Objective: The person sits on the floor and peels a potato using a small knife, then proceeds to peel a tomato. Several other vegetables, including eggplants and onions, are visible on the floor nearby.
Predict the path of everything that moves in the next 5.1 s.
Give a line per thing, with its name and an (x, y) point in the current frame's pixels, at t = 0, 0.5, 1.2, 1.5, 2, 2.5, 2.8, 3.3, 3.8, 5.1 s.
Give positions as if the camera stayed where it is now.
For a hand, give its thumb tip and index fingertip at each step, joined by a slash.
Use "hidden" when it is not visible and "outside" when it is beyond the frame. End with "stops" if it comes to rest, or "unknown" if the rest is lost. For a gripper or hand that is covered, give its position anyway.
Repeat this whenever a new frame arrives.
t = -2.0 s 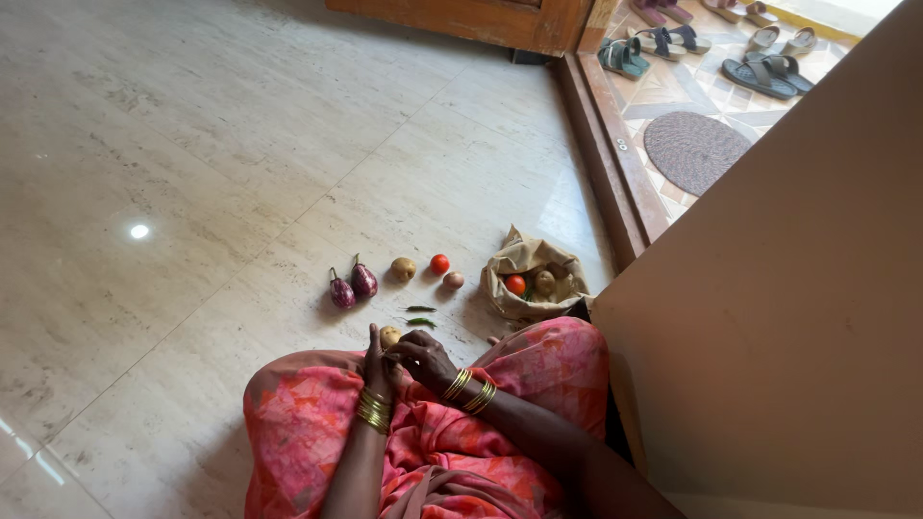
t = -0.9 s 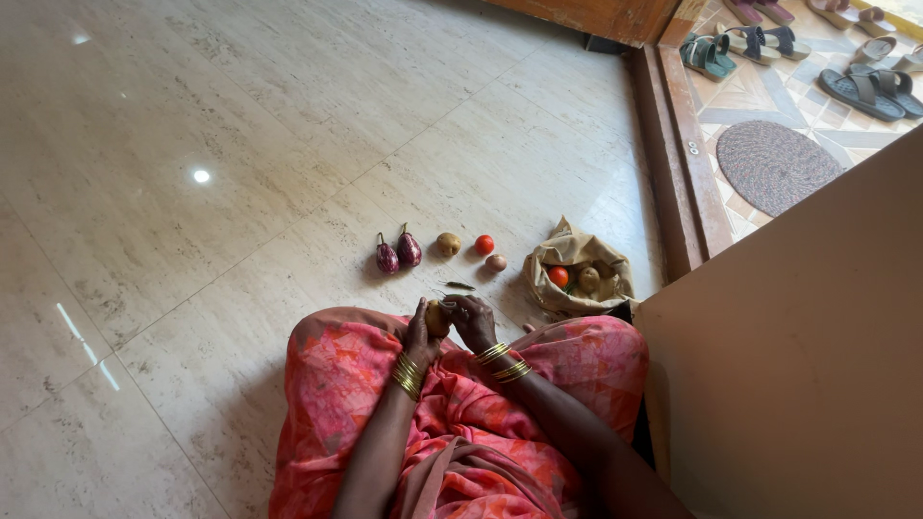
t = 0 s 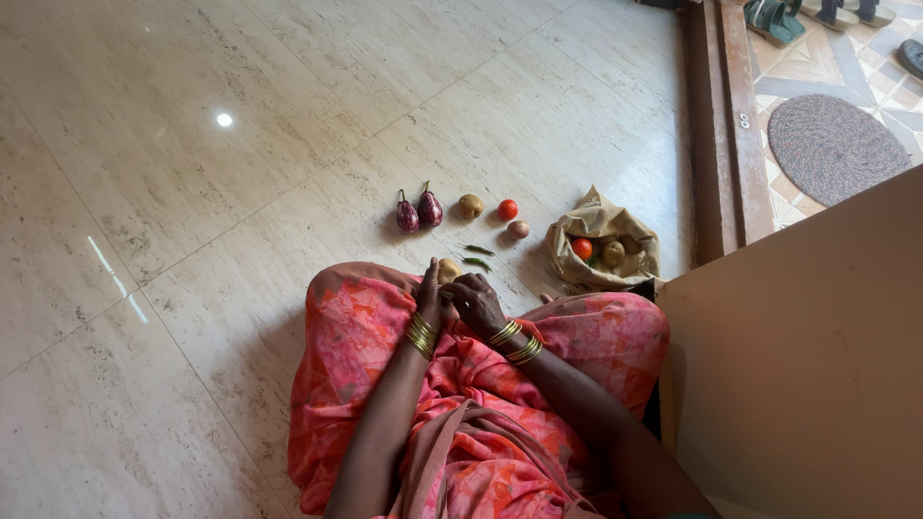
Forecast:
small knife: (464, 267) (465, 269) (460, 270) (457, 274) (452, 282) (466, 269) (465, 269) (462, 270) hidden (459, 262)
right hand: (453, 297)/(446, 288) (468, 277)/(465, 263) (462, 277)/(461, 266) (448, 302)/(439, 293) (454, 296)/(449, 286) (468, 272)/(466, 263) (448, 303)/(440, 292) (468, 274)/(466, 264) (459, 290)/(451, 280) (466, 271)/(462, 260)

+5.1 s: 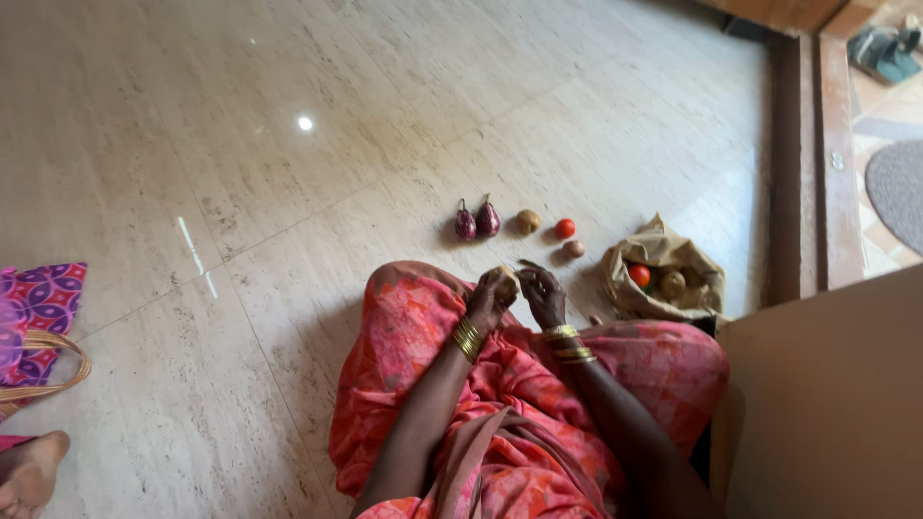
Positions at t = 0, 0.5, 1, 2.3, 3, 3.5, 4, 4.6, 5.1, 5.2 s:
left hand: (504, 270)/(503, 270) (499, 262)/(503, 264) (512, 267)/(524, 279) (510, 273)/(512, 275) (499, 268)/(505, 273) (503, 273)/(503, 271) (490, 266)/(503, 271) (511, 269)/(518, 276) stops
right hand: (525, 282)/(523, 270) (514, 297)/(511, 287) (529, 290)/(526, 275) (525, 285)/(527, 275) (520, 295)/(519, 284) (527, 287)/(524, 277) (510, 305)/(503, 295) (522, 298)/(519, 281) (512, 301)/(506, 290) (521, 288)/(520, 279)

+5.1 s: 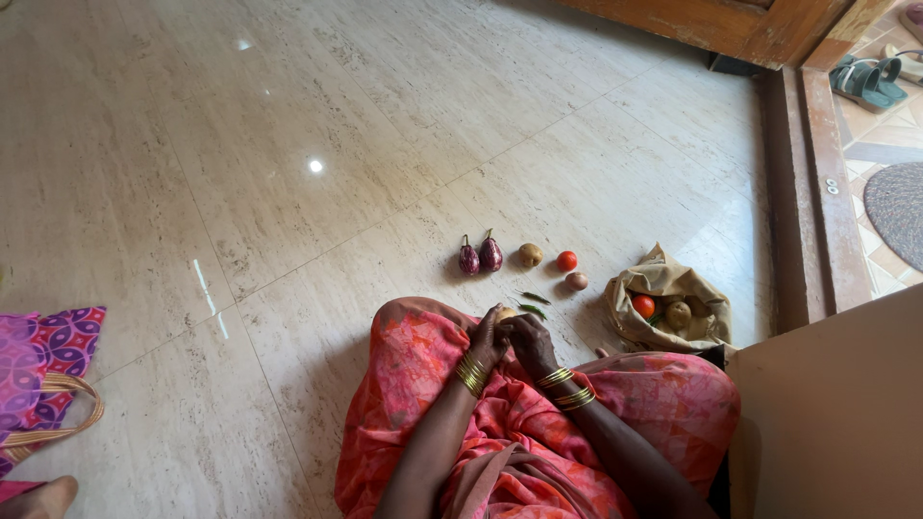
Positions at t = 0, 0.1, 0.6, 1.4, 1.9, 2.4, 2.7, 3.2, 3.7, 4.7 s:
right hand: (511, 332)/(504, 321) (519, 319)/(518, 309) (509, 336)/(504, 326) (526, 313)/(527, 305) (517, 325)/(512, 314) (508, 333)/(502, 325) (532, 307)/(531, 298) (530, 310)/(527, 300) (509, 322)/(525, 288) (532, 307)/(528, 293)

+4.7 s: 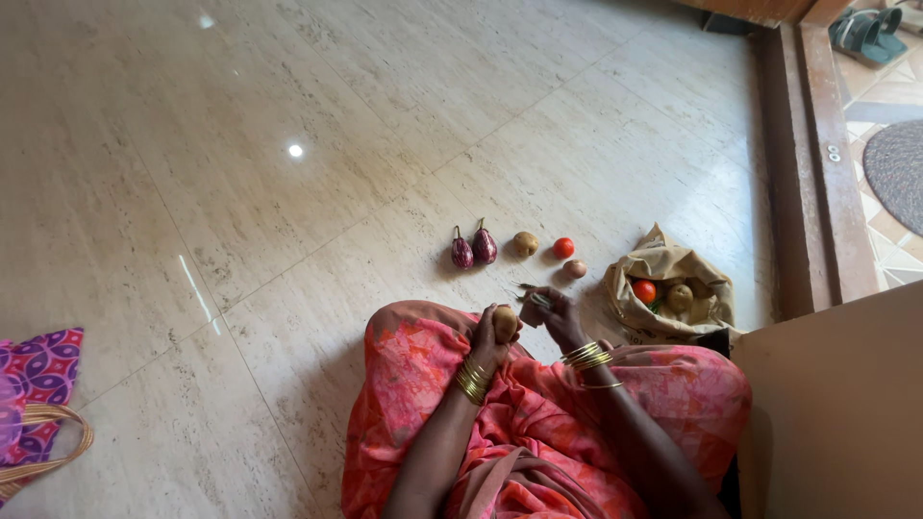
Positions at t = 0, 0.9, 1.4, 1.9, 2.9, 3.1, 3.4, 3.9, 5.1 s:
small knife: (534, 297) (526, 312) hidden hidden hidden hidden (520, 318) hidden hidden
right hand: (531, 303)/(527, 289) (528, 318)/(532, 303) (515, 331)/(513, 320) (509, 341)/(503, 332) (524, 326)/(520, 313) (515, 336)/(510, 324) (527, 325)/(524, 313) (505, 341)/(501, 331) (517, 336)/(509, 327)

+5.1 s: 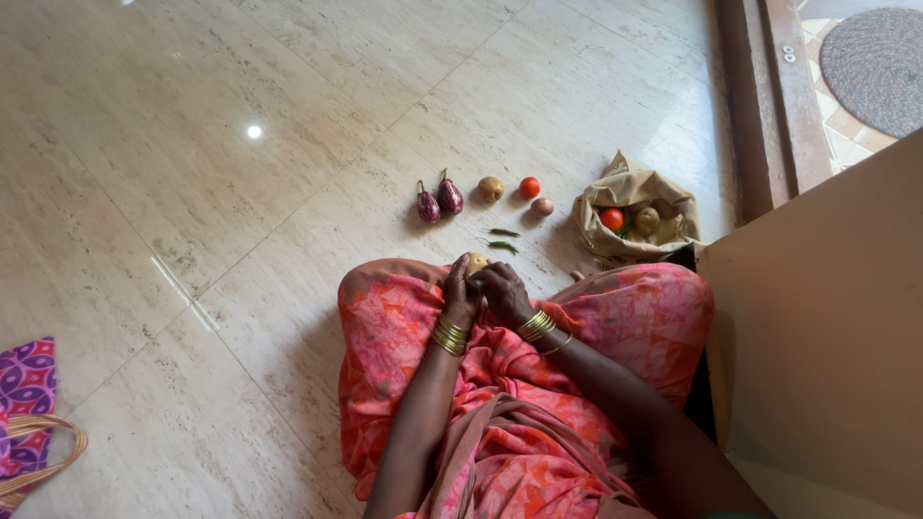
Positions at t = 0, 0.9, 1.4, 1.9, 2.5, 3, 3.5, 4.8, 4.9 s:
right hand: (486, 284)/(477, 276) (488, 276)/(484, 265) (499, 263)/(493, 248) (488, 276)/(481, 264) (478, 291)/(472, 279) (485, 281)/(481, 274) (498, 268)/(496, 256) (500, 268)/(494, 255) (489, 284)/(484, 272)

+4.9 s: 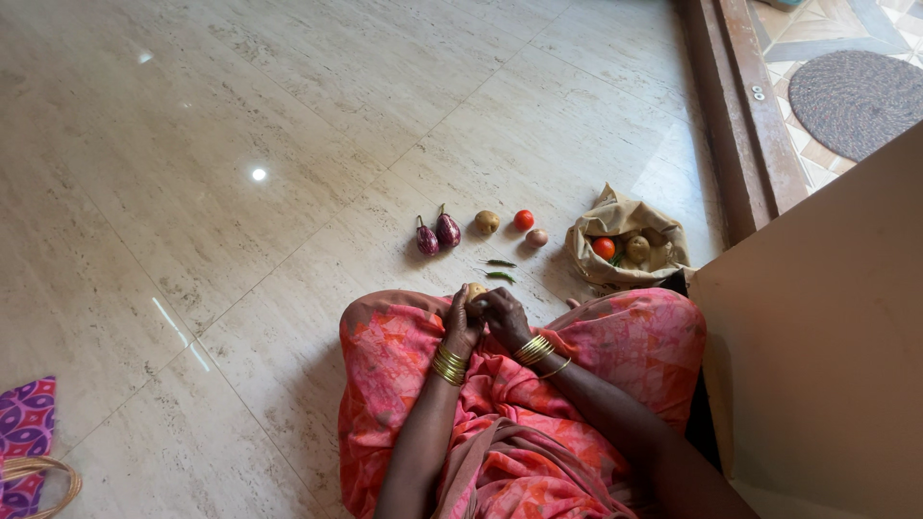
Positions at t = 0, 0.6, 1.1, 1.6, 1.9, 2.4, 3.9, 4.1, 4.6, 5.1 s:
right hand: (485, 312)/(479, 300) (491, 304)/(484, 295) (499, 295)/(494, 284) (491, 303)/(484, 292) (489, 309)/(482, 298) (493, 295)/(489, 284) (493, 297)/(489, 288) (483, 312)/(477, 303) (493, 297)/(488, 285) (475, 326)/(469, 314)

